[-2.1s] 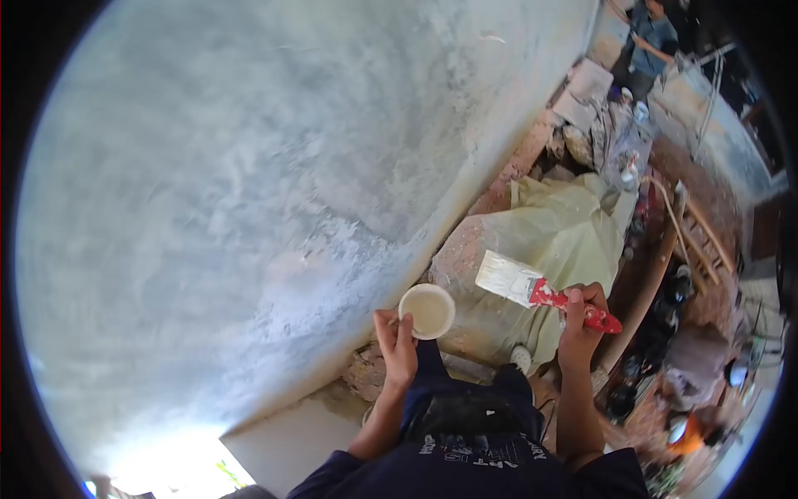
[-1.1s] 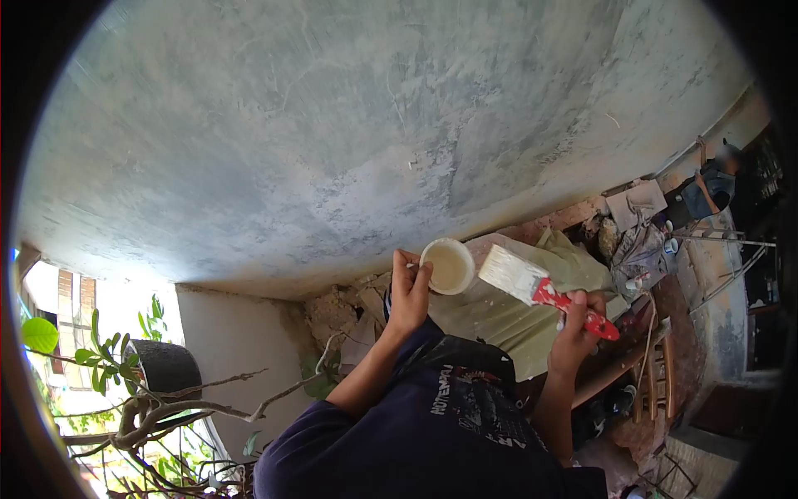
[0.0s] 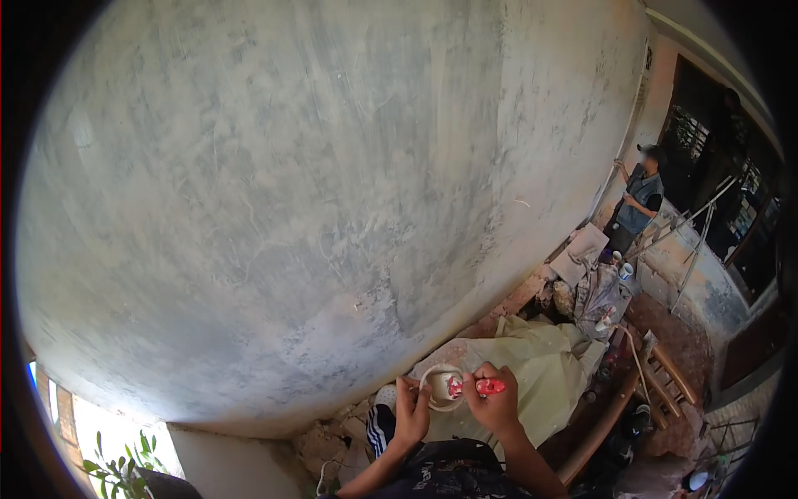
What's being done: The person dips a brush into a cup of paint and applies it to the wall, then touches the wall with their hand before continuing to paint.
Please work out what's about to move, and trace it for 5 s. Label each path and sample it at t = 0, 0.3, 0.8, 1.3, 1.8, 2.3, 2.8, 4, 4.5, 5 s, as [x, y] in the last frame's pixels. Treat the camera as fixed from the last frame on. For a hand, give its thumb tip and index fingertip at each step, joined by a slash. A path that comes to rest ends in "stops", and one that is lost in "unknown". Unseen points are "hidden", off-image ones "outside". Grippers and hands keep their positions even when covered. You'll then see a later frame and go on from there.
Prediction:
small white paint cup with red label: [441, 387] [446, 384] [450, 377] [457, 375] [500, 377] [512, 376] [511, 375] [482, 366] [425, 367] [422, 359]
red-handled paintbrush: [456, 387] [462, 387] [484, 380] [511, 384] [541, 402] [547, 403] [546, 400] [560, 346] [513, 200] [508, 229]
left hand: [426, 387]/[419, 386] [430, 384]/[423, 385] [433, 375]/[426, 376] [441, 373]/[434, 373] [484, 370]/[477, 368] [497, 370]/[491, 368] [497, 369]/[491, 367] [467, 364]/[459, 363] [407, 364]/[401, 367] [405, 358]/[399, 360]
right hand: [464, 376]/[478, 385] [473, 375]/[484, 384] [505, 370]/[511, 386] [543, 376]/[539, 389] [549, 400]/[542, 407] [549, 401]/[544, 406] [551, 394]/[545, 401] [574, 343]/[564, 350] [532, 207]/[528, 216] [525, 233]/[520, 243]

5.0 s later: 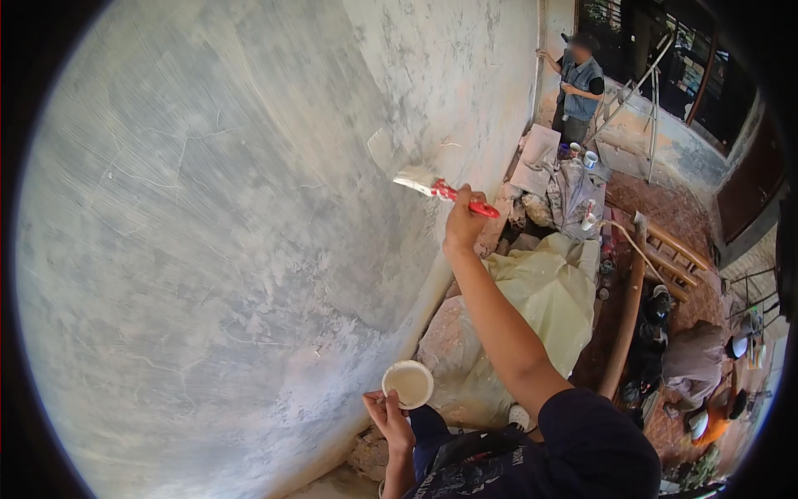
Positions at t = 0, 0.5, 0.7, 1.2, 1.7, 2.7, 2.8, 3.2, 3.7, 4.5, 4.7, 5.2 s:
small white paint cup with red label: [408, 384] [403, 387] [401, 388] [399, 385] [398, 387] [397, 387] [396, 388] [392, 391] [391, 395] [385, 397] stops
red-handled paintbrush: [443, 191] [430, 160] [445, 192] [418, 149] [405, 147] [384, 165] [400, 211] [378, 174] [411, 259] [400, 260] [394, 255] [370, 233]
left hand: [389, 391]/[383, 396] [384, 393]/[378, 398] [382, 393]/[376, 399] [383, 393]/[376, 397] [380, 394]/[374, 399] [378, 394]/[372, 399] [378, 396]/[372, 401] [375, 398]/[368, 403] [375, 403]/[369, 409] [368, 403]/[362, 409] stops
right hand: [466, 188]/[464, 203] [459, 157]/[457, 171] [468, 186]/[466, 201] [450, 142]/[451, 161] [437, 134]/[440, 154] [422, 153]/[426, 176] [425, 202]/[429, 219] [411, 155]/[418, 180] [431, 248]/[436, 263] [422, 252]/[427, 267] [416, 241]/[422, 257] [398, 226]/[405, 245]

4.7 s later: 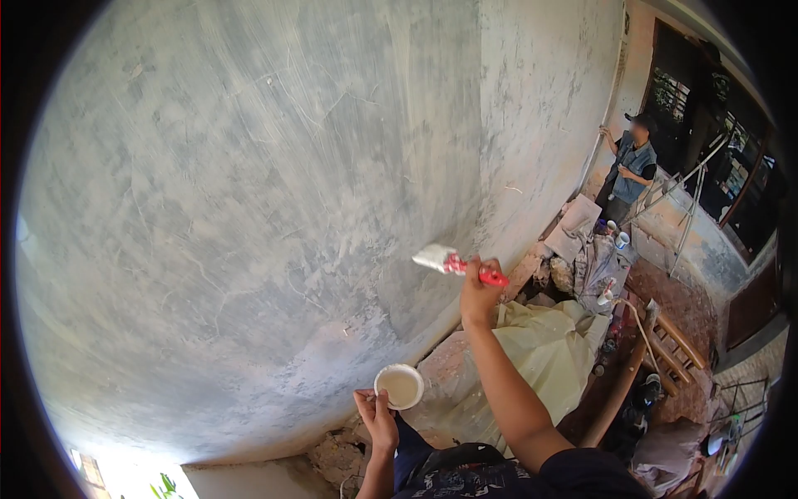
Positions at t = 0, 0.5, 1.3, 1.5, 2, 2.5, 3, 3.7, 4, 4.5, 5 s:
small white paint cup with red label: [399, 387] [397, 388] [394, 385] [394, 387] [392, 390] [387, 395] [436, 379] [456, 379] [453, 374] [454, 374] [500, 361]
red-handled paintbrush: [454, 263] [445, 237] [450, 200] [440, 276] [444, 190] [472, 306] [526, 367] [501, 392] [491, 391] [493, 393] [522, 396]
left hand: [381, 389]/[373, 393] [381, 391]/[373, 394] [375, 388]/[369, 391] [377, 389]/[370, 393] [375, 393]/[368, 398] [369, 398]/[363, 402] [417, 380]/[409, 381] [440, 386]/[431, 388] [443, 385]/[430, 388] [451, 389]/[441, 389] [354, 391]/[354, 392]
right hand: [476, 257]/[476, 272] [471, 238]/[470, 255] [484, 203]/[483, 224] [462, 277]/[463, 291] [480, 200]/[478, 225] [497, 303]/[494, 313] [517, 356]/[516, 361] [481, 389]/[484, 397] [469, 390]/[476, 403] [476, 384]/[477, 392] [522, 369]/[523, 366]

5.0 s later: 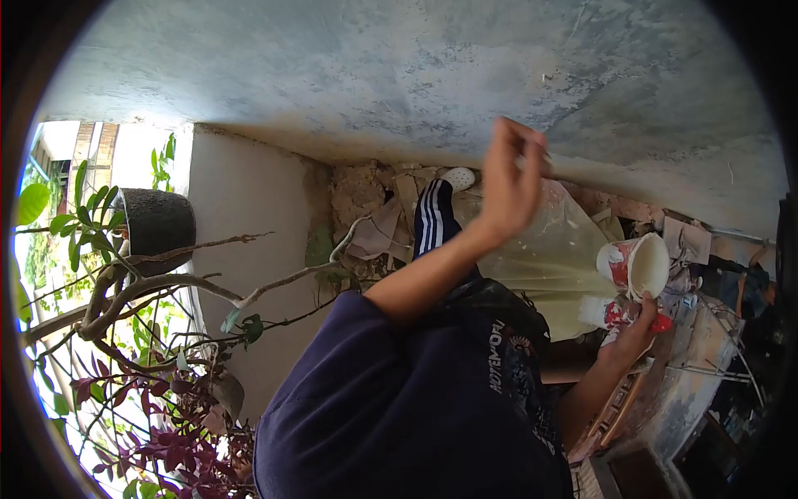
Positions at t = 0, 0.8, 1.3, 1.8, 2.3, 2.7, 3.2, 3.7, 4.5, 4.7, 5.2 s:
small white paint cup with red label: [637, 266] [645, 297] [642, 294] [635, 295] [636, 301] [632, 343] [626, 340] [615, 325] [602, 313] [596, 313] [585, 317]
red-handled paintbrush: [617, 314] [619, 336] [621, 336] [614, 336] [611, 341] [604, 377] [603, 375] [597, 359] [586, 346] [580, 345] [570, 348]
left hand: [537, 139]/[534, 139] [206, 76]/[226, 75] [230, 93]/[236, 92] [305, 141]/[310, 139] [314, 113]/[325, 109] [360, 97]/[349, 118] [355, 120]/[336, 114] [368, 111]/[346, 101] [363, 112]/[348, 104] [358, 113]/[343, 103] [357, 111]/[341, 101]
right hand: [647, 297]/[642, 292] [653, 326]/[656, 321] [653, 322]/[656, 315] [647, 323]/[648, 315] [644, 326]/[646, 320] [637, 367]/[631, 362] [633, 362]/[628, 361] [625, 345]/[622, 346] [611, 330]/[610, 331] [604, 331]/[604, 331] [593, 334]/[593, 334]

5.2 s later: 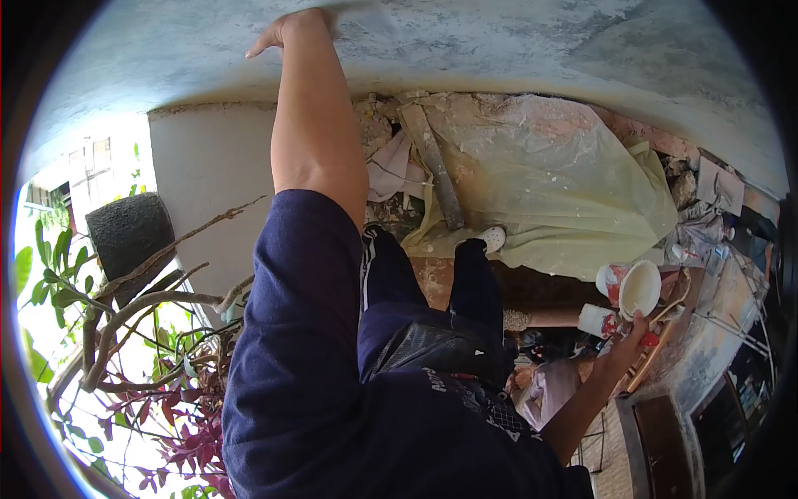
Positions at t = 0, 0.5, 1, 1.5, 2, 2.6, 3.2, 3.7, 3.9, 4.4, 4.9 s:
small white paint cup with red label: [632, 288] [637, 285] [625, 281] [616, 292] [597, 303] [539, 284] [482, 262] [456, 269] [446, 269] [428, 261] [424, 259]
red-handled paintbrush: [612, 324] [617, 322] [610, 317] [597, 327] [579, 337] [545, 326] [508, 292] [487, 297] [478, 301] [494, 312] [513, 291]
left hand: [322, 43]/[301, 35] [322, 51]/[303, 45] [315, 49]/[298, 45] [332, 34]/[309, 29] [342, 3]/[316, 7] [434, 181]/[408, 157] [437, 277]/[440, 275] [434, 280]/[430, 285] [424, 275]/[424, 281] [406, 267]/[407, 271] [403, 264]/[399, 270]
right hand: [641, 313]/[638, 308] [645, 311]/[643, 303] [632, 306]/[631, 298] [623, 318]/[623, 309] [601, 330]/[603, 319] [550, 308]/[547, 300] [496, 277]/[498, 291] [473, 283]/[476, 297] [462, 285]/[468, 301] [485, 302]/[490, 303] [513, 296]/[522, 294]

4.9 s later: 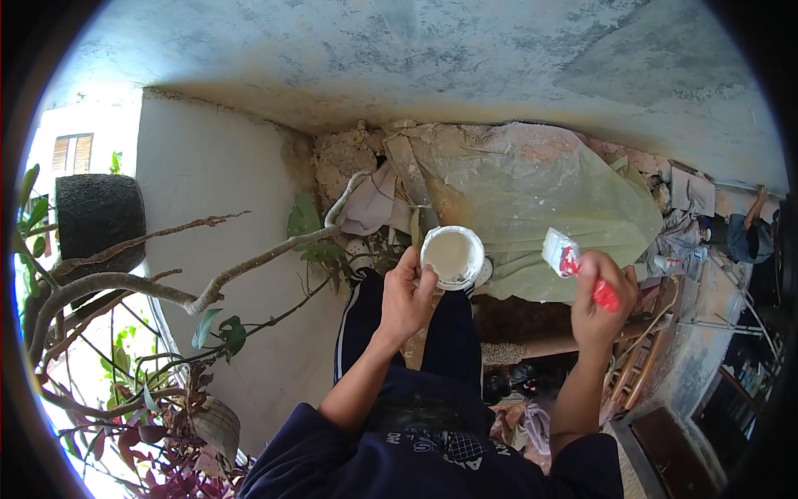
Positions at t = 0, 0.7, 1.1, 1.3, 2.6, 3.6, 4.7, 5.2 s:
small white paint cup with red label: [453, 258] [445, 254] [453, 252] [456, 251] [476, 239] [489, 224] [418, 232] [416, 232]
red-handled paintbrush: [572, 263] [480, 270] [474, 264] [478, 260] [539, 267] [568, 258] [641, 54] [628, 53]
left hand: [429, 265]/[423, 274] [427, 267]/[417, 273] [435, 265]/[425, 268] [435, 261]/[425, 269] [454, 251]/[445, 255] [466, 230]/[464, 238] [401, 240]/[406, 245] [400, 243]/[407, 243]
right hand: [576, 266]/[580, 268] [491, 281]/[500, 273] [478, 271]/[485, 262] [488, 265]/[495, 262] [584, 271]/[568, 270] [597, 266]/[580, 264] [663, 80]/[651, 73] [647, 78]/[635, 73]

